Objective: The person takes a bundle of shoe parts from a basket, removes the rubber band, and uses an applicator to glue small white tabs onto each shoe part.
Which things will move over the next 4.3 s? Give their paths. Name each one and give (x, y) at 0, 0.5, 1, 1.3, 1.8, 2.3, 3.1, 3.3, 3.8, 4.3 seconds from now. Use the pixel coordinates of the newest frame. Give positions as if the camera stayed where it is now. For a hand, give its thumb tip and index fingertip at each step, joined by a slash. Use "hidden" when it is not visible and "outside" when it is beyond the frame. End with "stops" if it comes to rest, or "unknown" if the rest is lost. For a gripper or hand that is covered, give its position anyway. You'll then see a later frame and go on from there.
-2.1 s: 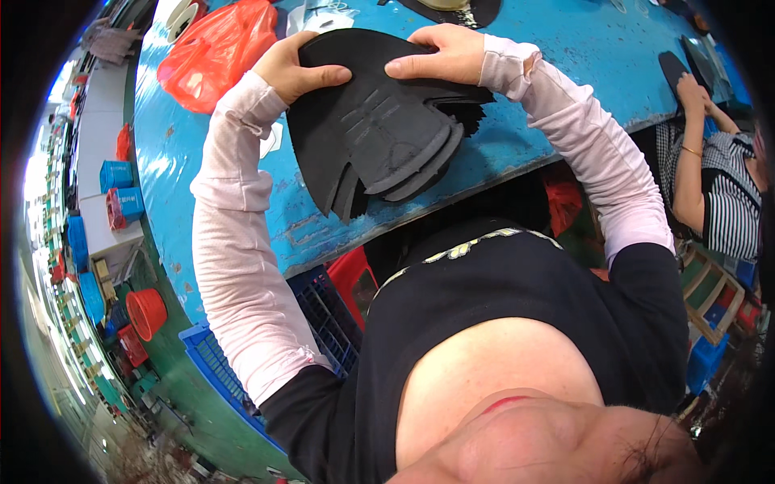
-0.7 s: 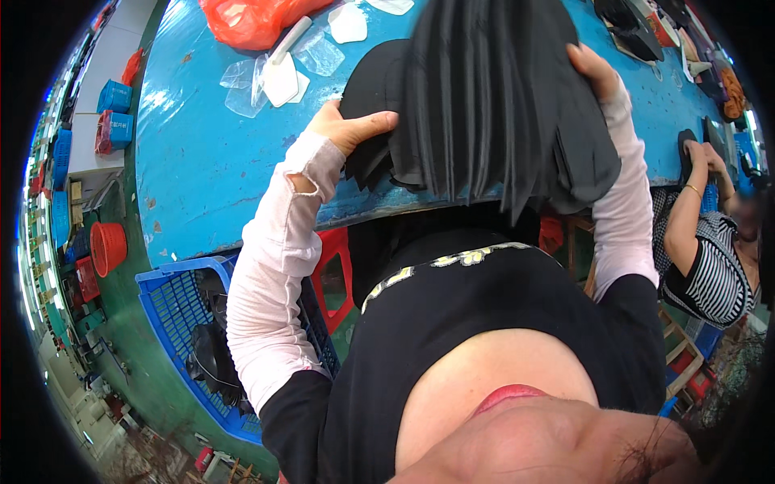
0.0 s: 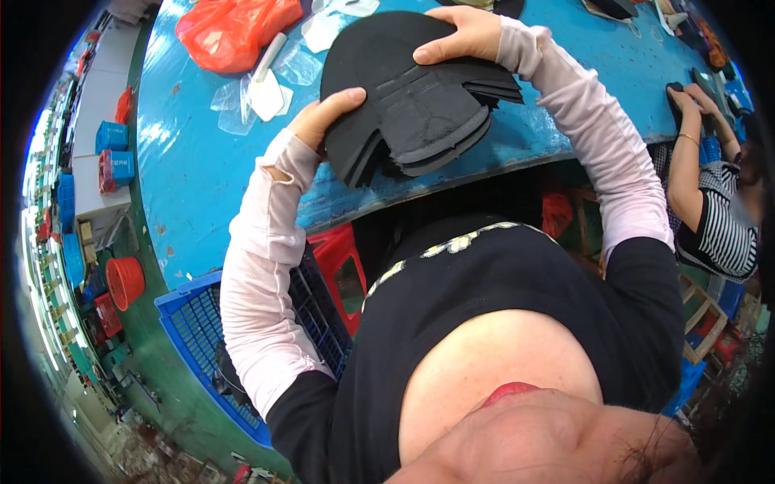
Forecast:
stack of black shoe uppers: (409, 91) (399, 103) (370, 101) (375, 105) (391, 110) (375, 112) (367, 119) (367, 119) (370, 120) (401, 130)
left hand: (357, 87)/(369, 106) (357, 107)/(371, 115) (353, 132)/(370, 137) (357, 134)/(369, 139) (353, 131)/(369, 125) (351, 134)/(376, 127) (251, 135)/(222, 118) (326, 87)/(299, 50) (356, 59)/(359, 71) (409, 79)/(396, 83)
right hand: (423, 57)/(423, 29) (469, 99)/(460, 92) (419, 41)/(404, 58) (331, 6)/outside (371, 46)/(368, 42) (482, 96)/(463, 100) (475, 96)/(467, 114) (483, 181)/(474, 175) (425, 201)/(415, 203) (440, 215)/(430, 193)

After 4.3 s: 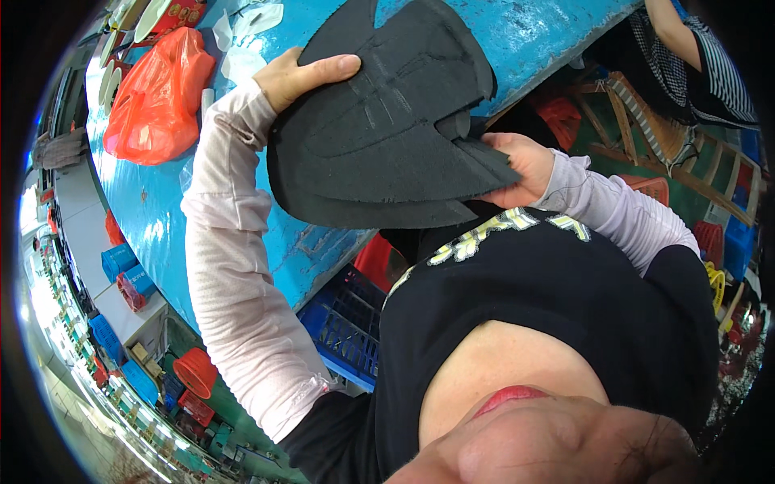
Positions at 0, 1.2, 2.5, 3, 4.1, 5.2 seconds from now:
stack of black shoe uppers: (378, 119) (377, 127) (340, 94) (362, 93) (352, 103) (351, 103)
black shoe upper piece: hidden hidden (336, 91) (360, 90) (347, 105) (346, 107)
left hand: (355, 63)/(344, 73) (299, 92)/(323, 98) (328, 151)/(254, 204) (422, 152)/(342, 101) (432, 173)/(352, 161) (439, 176)/(352, 176)
right hand: (463, 186)/(442, 168) (430, 80)/(413, 101) (353, 12)/outside (275, 60)/(236, 22) outside outside

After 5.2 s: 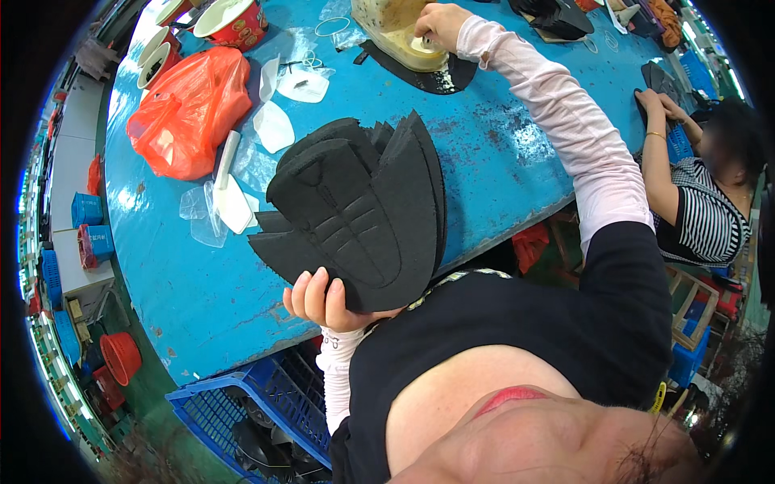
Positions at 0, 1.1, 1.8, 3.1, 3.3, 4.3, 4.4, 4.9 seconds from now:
metal clip glue applicator: (423, 41) hidden hidden (369, 243) (367, 246) (335, 212) (338, 216) (386, 232)
left hand: (406, 299)/(339, 281) (411, 309)/(380, 289) (377, 269)/(313, 191) (386, 267)/(282, 182) (387, 269)/(283, 181) (385, 268)/(294, 183) (385, 268)/(295, 183) (379, 260)/(284, 173)
right hand: (426, 40)/(418, 36) (450, 13)/(450, 8) (458, 16)/(460, 9) (394, 232)/(385, 236) (387, 237)/(381, 239) (368, 216)/(358, 216) (373, 225)/(364, 226) (422, 219)/(424, 202)

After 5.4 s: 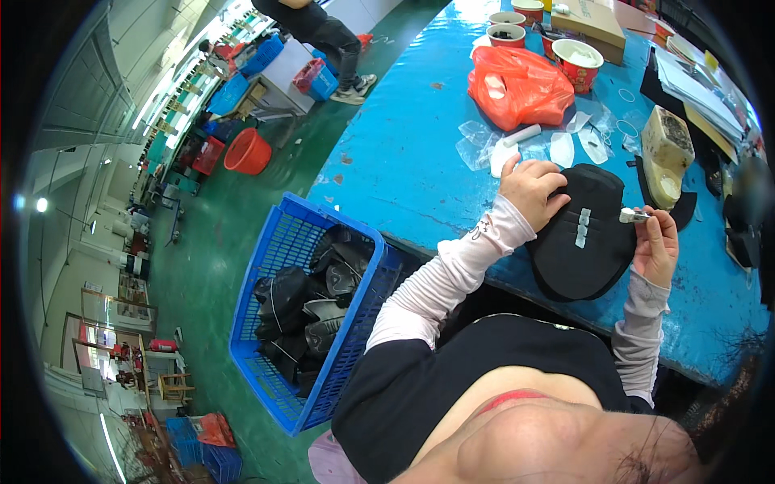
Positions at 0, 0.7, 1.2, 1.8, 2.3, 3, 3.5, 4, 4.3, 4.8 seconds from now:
metal clip glue applicator: (634, 215) (630, 209) (632, 215) (611, 230) (594, 238) (583, 233) (588, 204) (582, 231) (619, 224) (635, 215)
black shoe upper piece: (582, 230) (571, 220) (522, 208) (478, 210) stops
black shoe upper piece: hidden hidden (579, 228) (579, 228) (579, 228) (579, 228) (579, 228) (579, 228) (581, 229) (481, 212)
left hand: (562, 200)/(563, 171) (551, 165)/(547, 157) (487, 151)/(491, 144) (524, 267)/(536, 251) (544, 290)/(563, 277) (546, 290)/(561, 277) (546, 292)/(563, 278) (548, 291)/(563, 277) (549, 282)/(564, 274) (431, 242)/(438, 230)
right hand: (653, 223)/(655, 210) (651, 216)/(654, 203) (655, 223)/(658, 207) (630, 229)/(637, 210) (601, 247)/(605, 231) (590, 241)/(592, 231) (593, 213)/(599, 206) (590, 254)/(589, 248) (638, 235)/(650, 223) (654, 224)/(656, 215)

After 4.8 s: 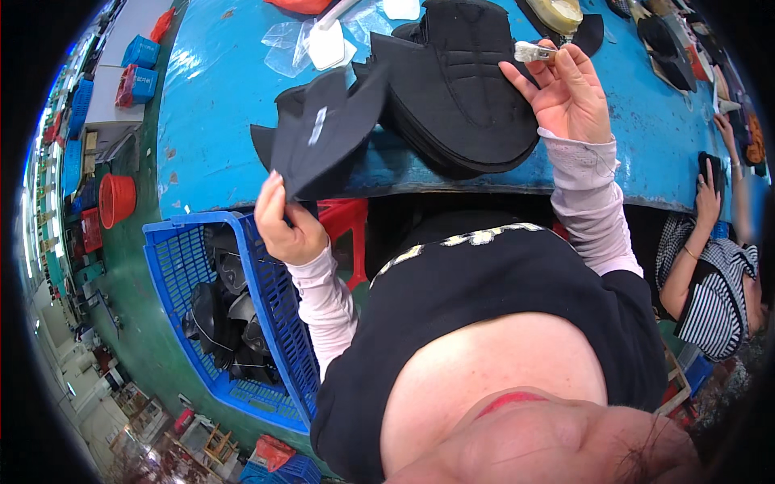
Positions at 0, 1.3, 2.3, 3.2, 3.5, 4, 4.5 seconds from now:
metal clip glue applicator: (536, 53) (513, 70) (493, 80) (491, 45) (486, 68) hidden hidden
black shoe upper piece: (320, 131) (300, 139) stops
black shoe upper piece: (466, 70) (466, 70) (466, 70) (466, 70) (466, 70) (466, 70) (476, 86)
left hand: (283, 199)/(279, 185) (455, 188)/(449, 155) (457, 172)/(461, 155) unknown
right hand: (571, 61)/(569, 49) (540, 78)/(567, 52) (505, 82)/(508, 61) (497, 57)/(516, 45) (493, 88)/(506, 81) (598, 3)/(614, 6) outside

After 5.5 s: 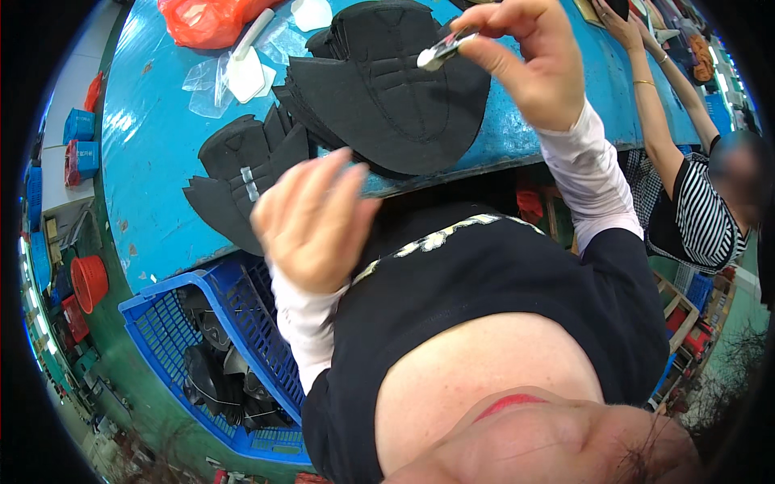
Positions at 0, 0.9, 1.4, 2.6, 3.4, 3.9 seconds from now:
metal clip glue applicator: (444, 50) (410, 64) (410, 44) hidden outside outside
black shoe upper piece: (400, 85) (400, 85) (400, 85) (400, 85) (382, 76) (272, 138)
left hand: (360, 201)/(353, 170) (415, 178)/(412, 147) (416, 180)/(414, 150) (406, 177)/(394, 162) (381, 154)/(391, 143) (240, 219)/(235, 202)
right hand: (471, 37)/(497, 25) (419, 70)/(428, 58) (416, 56)/(437, 46) outside outside outside

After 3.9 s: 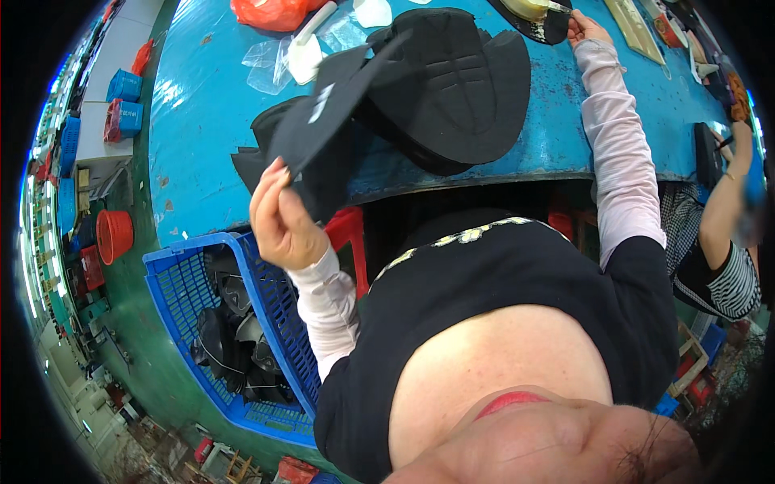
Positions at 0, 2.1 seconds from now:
metal clip glue applicator: (557, 7) (454, 62)
black shoe upper piece: (325, 121) (297, 155)
right hand: (575, 14)/(578, 16) (463, 74)/(477, 65)

